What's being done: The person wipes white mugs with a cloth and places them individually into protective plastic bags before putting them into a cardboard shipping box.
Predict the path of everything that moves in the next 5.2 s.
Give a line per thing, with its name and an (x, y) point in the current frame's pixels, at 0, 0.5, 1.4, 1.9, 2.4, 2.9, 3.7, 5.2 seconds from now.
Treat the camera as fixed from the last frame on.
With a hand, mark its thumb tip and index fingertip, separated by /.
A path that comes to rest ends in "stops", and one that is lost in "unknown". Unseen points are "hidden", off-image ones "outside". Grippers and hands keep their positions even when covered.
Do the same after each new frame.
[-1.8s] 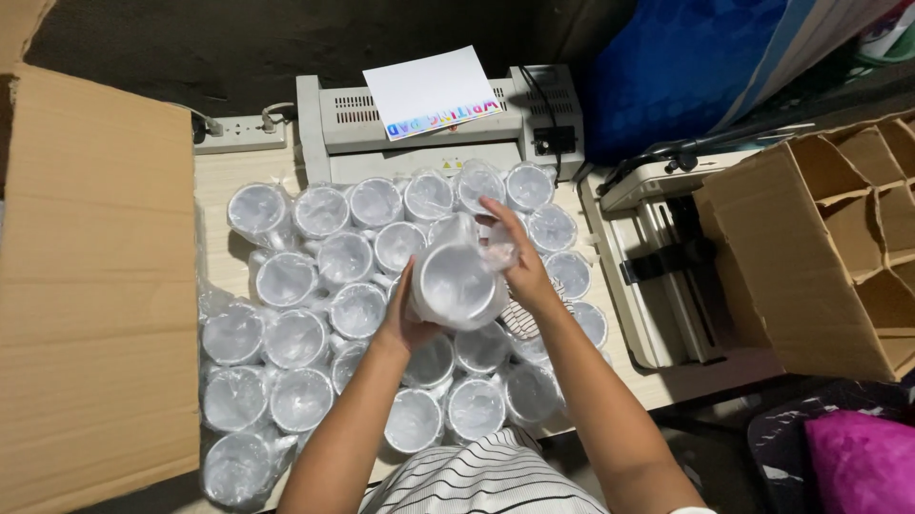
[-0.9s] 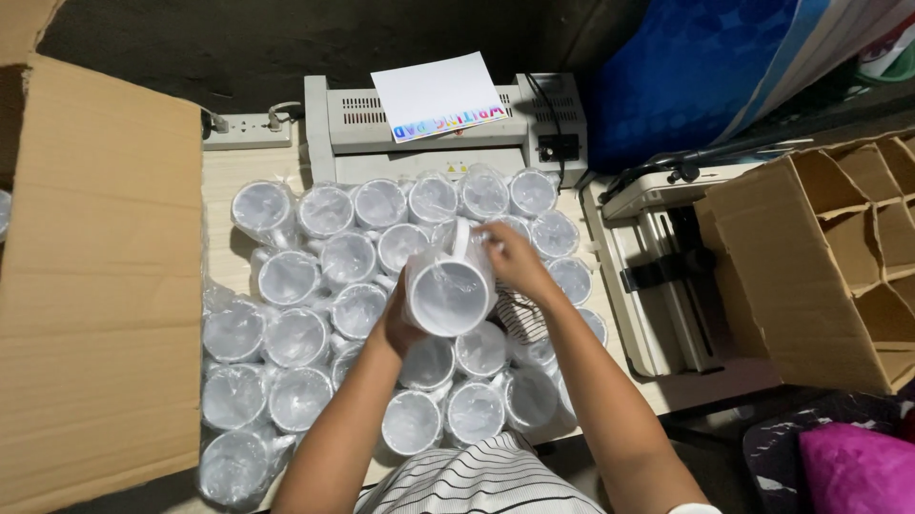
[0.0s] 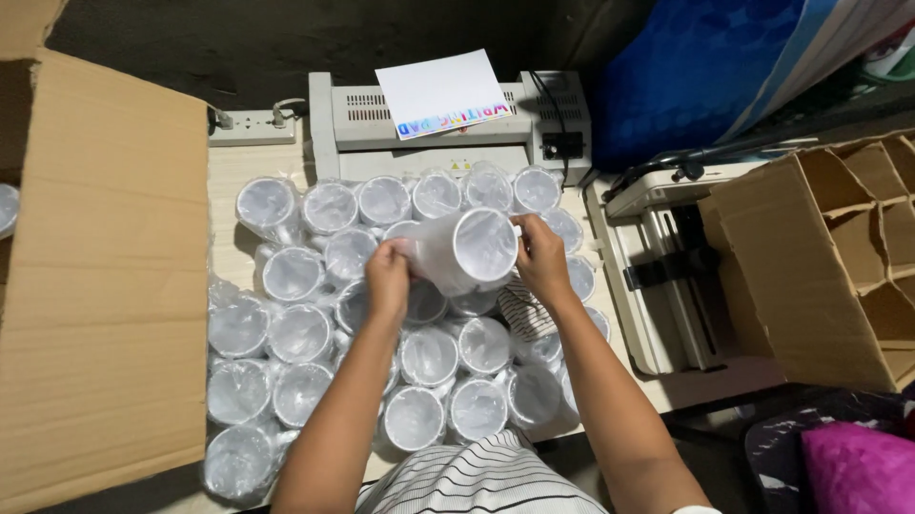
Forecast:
white mug: (469, 250) (507, 238) (459, 232) (466, 229) (458, 232) (456, 236) (468, 237) (451, 245)
clear plastic bag: (443, 253) (405, 237) (448, 271) (408, 243) stops
striped cloth: (525, 308) (525, 308) (525, 308) (525, 308) (525, 308) (534, 281) (520, 236) (475, 290)
left hand: (404, 247)/(413, 243) (342, 241)/(343, 238) (445, 288)/(443, 282) (421, 259)/(426, 254) (463, 266)/(472, 275) (460, 266)/(471, 274) (475, 280)/(470, 285) (448, 296)/(448, 290)
right hand: (515, 235)/(514, 221) (548, 239)/(542, 240) (483, 258)/(492, 264) (481, 262)/(489, 270) (465, 283)/(475, 279) (497, 299)/(507, 271) (486, 261)/(491, 243) (461, 238)/(449, 259)

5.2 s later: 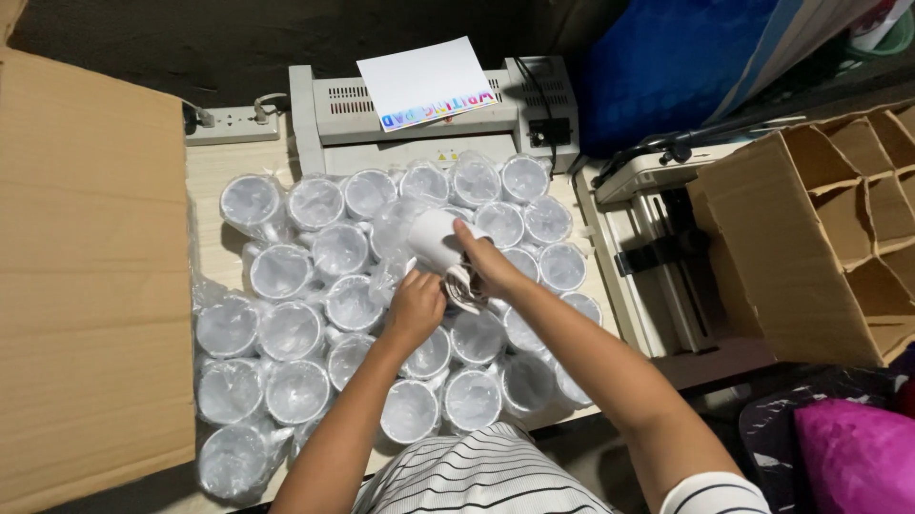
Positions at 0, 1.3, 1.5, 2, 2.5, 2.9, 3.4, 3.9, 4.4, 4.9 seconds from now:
striped cloth: (463, 286) (452, 287) (447, 282) (433, 269) (455, 285) (458, 283) (449, 292) (446, 299) (451, 293) (452, 281)
left hand: (439, 293)/(439, 286) (441, 296)/(432, 303) (440, 298)/(437, 297) (440, 301)/(439, 289) (444, 300)/(439, 298) (453, 302)/(450, 292) (402, 229)/(420, 229) (387, 230)/(412, 216) (368, 212)/(395, 193) (374, 206)/(402, 201)
right hand: (450, 233)/(439, 255) (454, 333)/(446, 275) (439, 314)/(451, 287) (426, 287)/(437, 243) (425, 260)/(428, 263) (461, 234)/(452, 236) (432, 297)/(434, 265) (460, 259)/(445, 243) (492, 230)/(436, 231) (433, 280)/(429, 258)

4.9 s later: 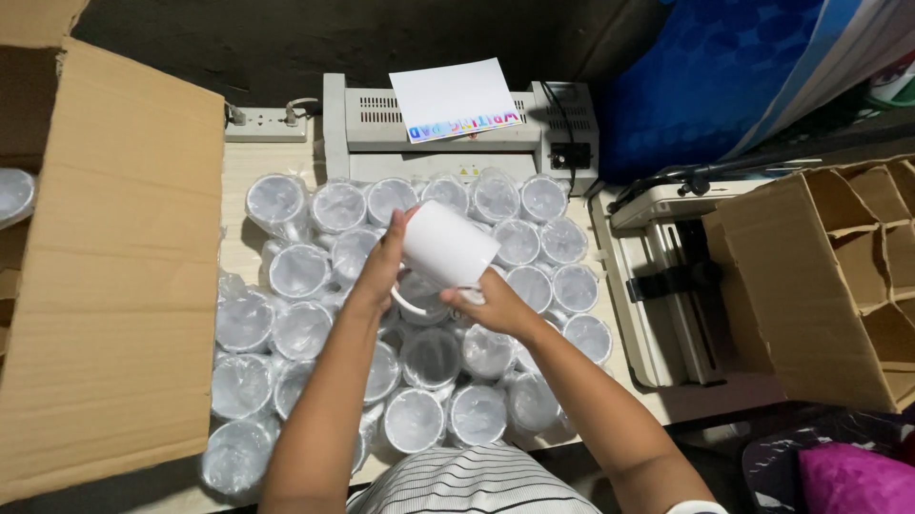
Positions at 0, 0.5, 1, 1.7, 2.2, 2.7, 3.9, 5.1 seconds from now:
white mug: (449, 246) (453, 244) (435, 257) (448, 252) (461, 228) (459, 237) (478, 249) (451, 257)
striped cloth: (470, 296) (466, 302) (437, 326) (480, 295) (531, 224) (495, 202) (481, 295) (501, 273)
left hand: (396, 217)/(420, 213) (389, 227)/(427, 226) (391, 234)/(423, 232) (425, 237)/(450, 228) (412, 233)/(442, 222) (449, 243)/(462, 233) (426, 238)/(453, 233) (404, 228)/(428, 231)
right hand: (448, 293)/(444, 271) (441, 295)/(439, 266) (439, 293)/(433, 287) (500, 217)/(477, 226) (574, 214)/(550, 215) (466, 252)/(472, 221) (502, 218)/(480, 220) (444, 316)/(439, 287)

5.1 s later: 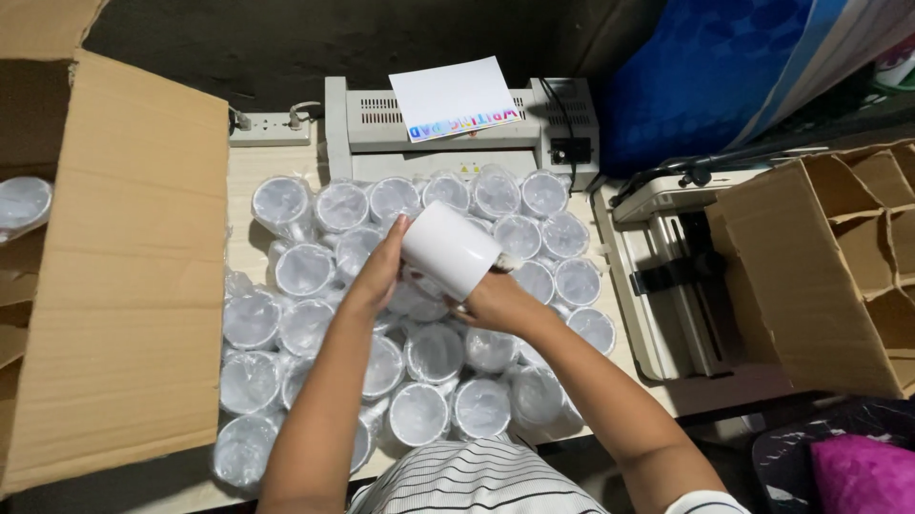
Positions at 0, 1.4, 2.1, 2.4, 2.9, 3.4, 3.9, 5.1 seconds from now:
white mug: (450, 250) (455, 252) (460, 222) (466, 224) (459, 247) (474, 267) (456, 240) (454, 238)
striped cloth: (500, 264) (502, 271) (490, 205) (480, 228) (479, 204) (515, 215) (502, 216) (485, 271)
left hand: (402, 221)/(427, 225) (443, 228)/(462, 220) (454, 235)/(464, 223) (460, 245)/(469, 245) (468, 255)/(460, 268) (456, 253)/(461, 261) (403, 240)/(431, 228) (418, 231)/(433, 222)
right hand: (444, 308)/(439, 280) (495, 209)/(491, 224) (490, 234)/(495, 210) (472, 233)/(470, 218) (458, 227)/(456, 207) (527, 180)/(510, 189) (511, 219)/(501, 211) (481, 260)/(476, 244)

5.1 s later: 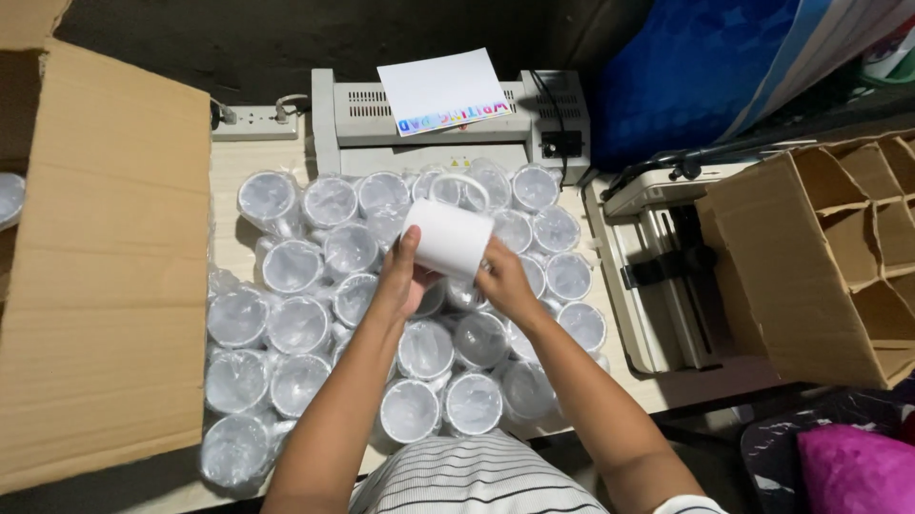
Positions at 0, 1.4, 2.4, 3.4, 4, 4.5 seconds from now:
white mug: (448, 238) (434, 234) (510, 241) (539, 237) (509, 261) (489, 279)
clear plastic bag: (390, 233) (390, 233) (390, 233) (451, 242) (441, 245) (438, 234)
striped cloth: (479, 271) (515, 270) (498, 293) stops
left hand: (412, 231)/(427, 222) (390, 217)/(422, 208) (448, 246)/(436, 220) (445, 288)/(450, 266) (459, 303)/(452, 281) (437, 250)/(431, 235)
right hand: (475, 260)/(470, 244) (522, 260)/(510, 252) (537, 249)/(533, 232) (535, 231)/(507, 213) (512, 250)/(499, 233) (493, 270)/(487, 260)

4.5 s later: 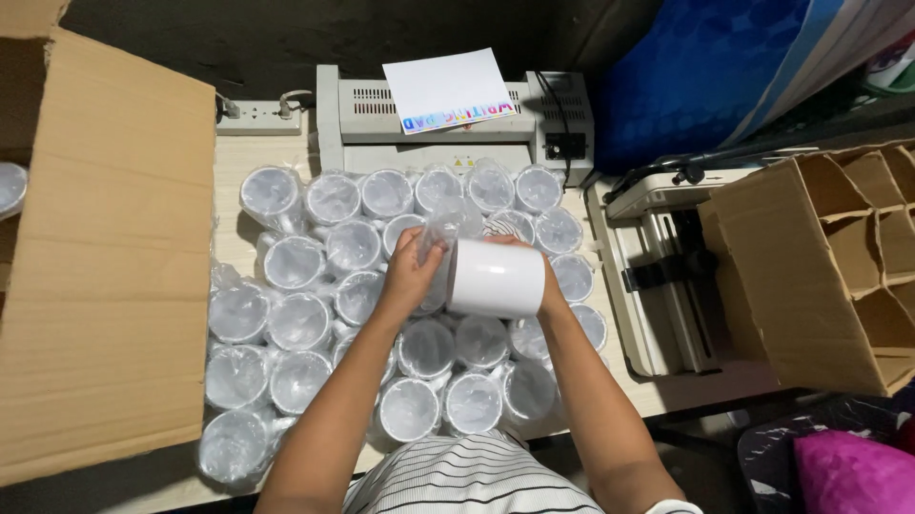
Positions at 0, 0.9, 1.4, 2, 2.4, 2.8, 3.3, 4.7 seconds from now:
white mug: (495, 278) (492, 309) (493, 273) (506, 257) (509, 249) (528, 226) (500, 224) (445, 239)
clear plastic bag: (450, 234) (468, 248) (454, 213) (502, 197) (472, 193) (472, 221) (460, 205) (445, 242)
left hand: (443, 247)/(437, 232) (456, 265)/(476, 239) (453, 263)/(465, 234) (476, 264)/(486, 236) (428, 246)/(440, 219) (493, 294)/(492, 279) (474, 271)/(447, 233) (460, 252)/(425, 202)
right hand: (499, 269)/(493, 259) (498, 288)/(489, 275) (517, 259)/(510, 242) (528, 249)/(527, 237) (532, 245)/(532, 233) (537, 235)/(534, 221) (519, 228)/(517, 216) (440, 219)/(459, 223)

